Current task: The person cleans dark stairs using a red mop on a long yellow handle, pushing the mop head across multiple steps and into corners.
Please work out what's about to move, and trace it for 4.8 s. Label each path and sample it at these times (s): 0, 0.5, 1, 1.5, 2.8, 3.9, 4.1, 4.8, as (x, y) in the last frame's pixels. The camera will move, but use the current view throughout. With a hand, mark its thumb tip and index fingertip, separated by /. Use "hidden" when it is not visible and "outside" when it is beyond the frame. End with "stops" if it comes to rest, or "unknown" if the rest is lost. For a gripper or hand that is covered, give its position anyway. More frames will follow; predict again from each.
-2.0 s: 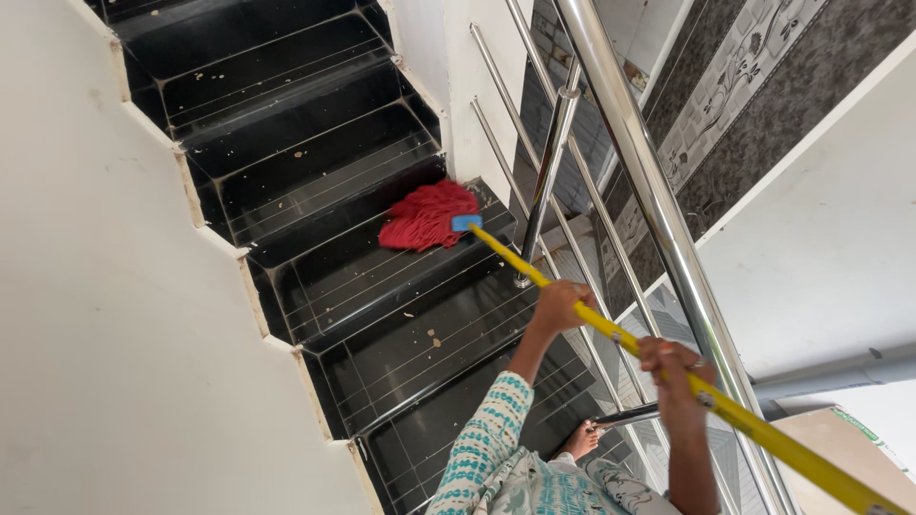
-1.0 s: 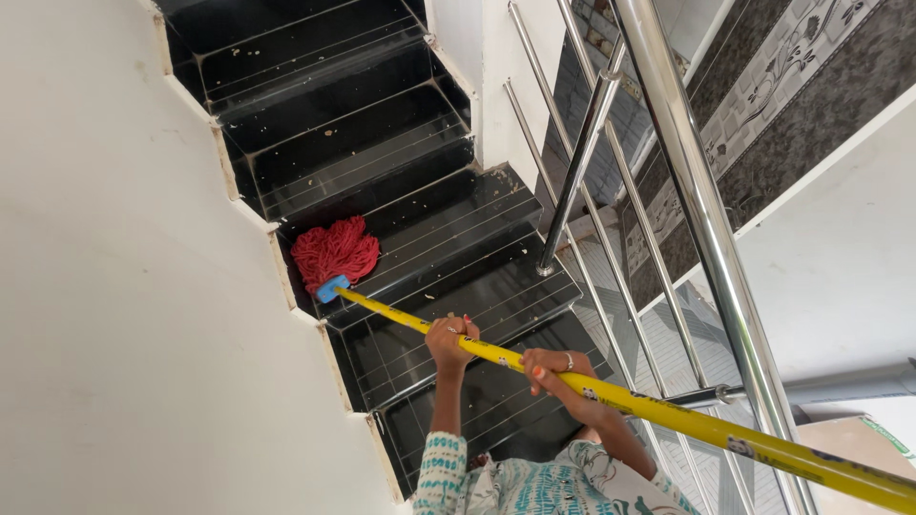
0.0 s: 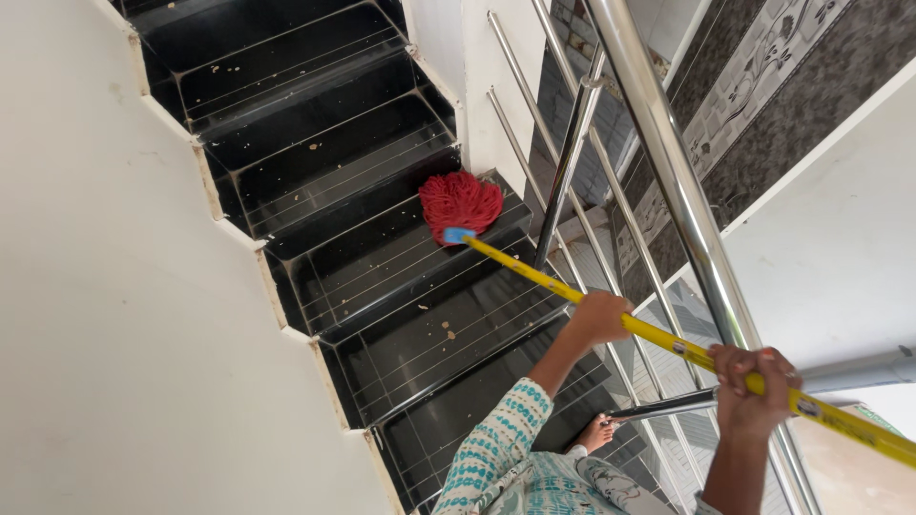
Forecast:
red string mop with yellow handle: (561, 289) (409, 321) (481, 291) (573, 282) (560, 274) (422, 326) (463, 306) (584, 290)
left hand: (625, 332)/(629, 316) (467, 312)/(460, 326) (546, 300)/(536, 309) (638, 325)/(641, 311) (629, 308)/(624, 307) (474, 314)/(467, 335) (519, 302)/(512, 319) (642, 330)/(645, 321)
right hand: (764, 355)/(739, 374) (534, 326)/(533, 348) (610, 349)/(599, 357) (774, 349)/(761, 361) (715, 357)/(701, 375) (550, 340)/(551, 367) (597, 343)/(598, 371) (791, 359)/(767, 378)

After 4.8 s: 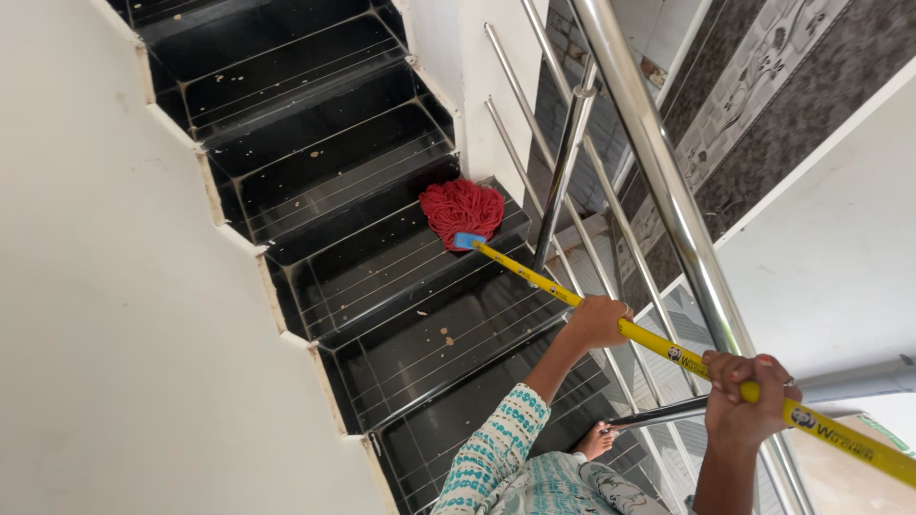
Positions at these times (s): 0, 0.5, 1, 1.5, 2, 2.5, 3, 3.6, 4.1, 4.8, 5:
red string mop with yellow handle: (564, 295) (422, 327) (491, 291) (587, 277) (458, 310) (443, 330) (567, 277) (514, 322) (411, 351) (600, 281) (606, 287)
left hand: (624, 335)/(627, 325) (485, 341)/(483, 335) (552, 303)/(547, 310) (641, 327)/(646, 317) (518, 330)/(518, 323) (509, 328)/(499, 339) (628, 314)/(618, 311) (575, 352)/(577, 337) (467, 341)/(461, 356) (659, 327)/(657, 321) (657, 334)/(664, 322)
right hand: (762, 364)/(739, 382) (566, 333)/(564, 356) (630, 344)/(622, 366) (752, 361)/(743, 374) (616, 333)/(603, 351) (598, 342)/(591, 367) (717, 349)/(699, 367) (708, 356)/(694, 373) (538, 377)/(539, 402) (744, 368)/(730, 381) (789, 369)/(773, 386)

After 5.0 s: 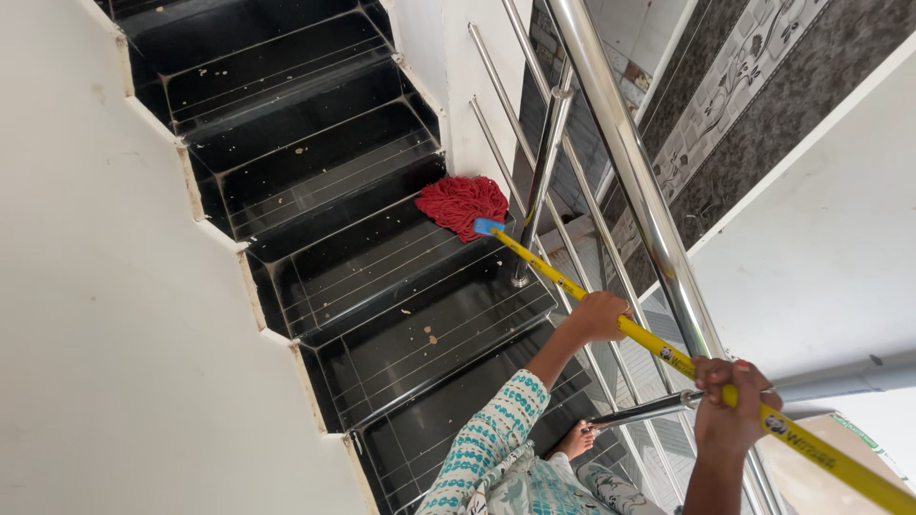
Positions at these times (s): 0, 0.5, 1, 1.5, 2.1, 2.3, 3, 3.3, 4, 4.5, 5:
red string mop with yellow handle: (568, 286) (464, 312) (400, 333) (538, 273) (495, 307) (422, 331) (517, 285) (574, 286) (423, 336) (490, 296) (581, 290)
left hand: (620, 333)/(627, 321) (526, 339)/(527, 327) (450, 324)/(443, 342) (597, 314)/(594, 310) (555, 339)/(555, 326) (486, 345)/(485, 337) (576, 321)/(576, 313) (631, 333)/(637, 321) (483, 349)/(483, 342) (552, 314)/(544, 322) (632, 336)/(640, 326)
right hand: (736, 366)/(721, 383) (633, 343)/(621, 362) (522, 363)/(523, 387) (660, 357)/(650, 374) (671, 341)/(663, 361) (582, 333)/(577, 348) (666, 349)/(654, 368) (760, 369)/(749, 377) (576, 335)/(571, 353) (632, 351)/(623, 375) (763, 373)/(752, 383)

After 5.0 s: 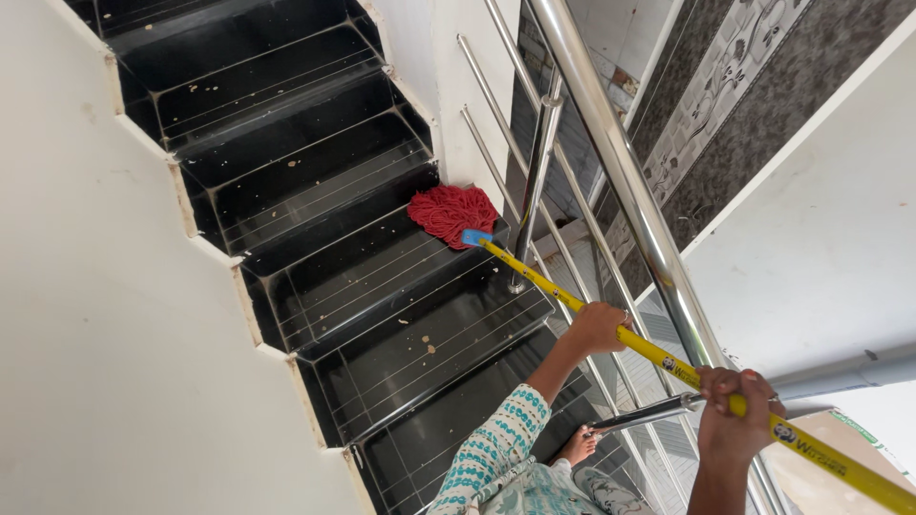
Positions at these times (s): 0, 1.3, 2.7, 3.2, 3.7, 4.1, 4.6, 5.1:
red string mop with yellow handle: (567, 299) (468, 301) (438, 267) (557, 237) (452, 276) (444, 286) (564, 238) (493, 273)
left hand: (620, 343)/(627, 333) (526, 311)/(518, 323) (486, 249)/(481, 266) (609, 261)/(610, 247) (501, 273)/(501, 271) (484, 268)/(483, 283) (625, 255)/(606, 260) (554, 288)/(542, 268)
right hand: (746, 378)/(736, 388) (592, 366)/(586, 390) (561, 246)/(572, 273) (728, 249)/(725, 256) (594, 238)/(599, 256) (572, 261)/(581, 288) (714, 265)/(712, 288) (665, 242)/(664, 246)

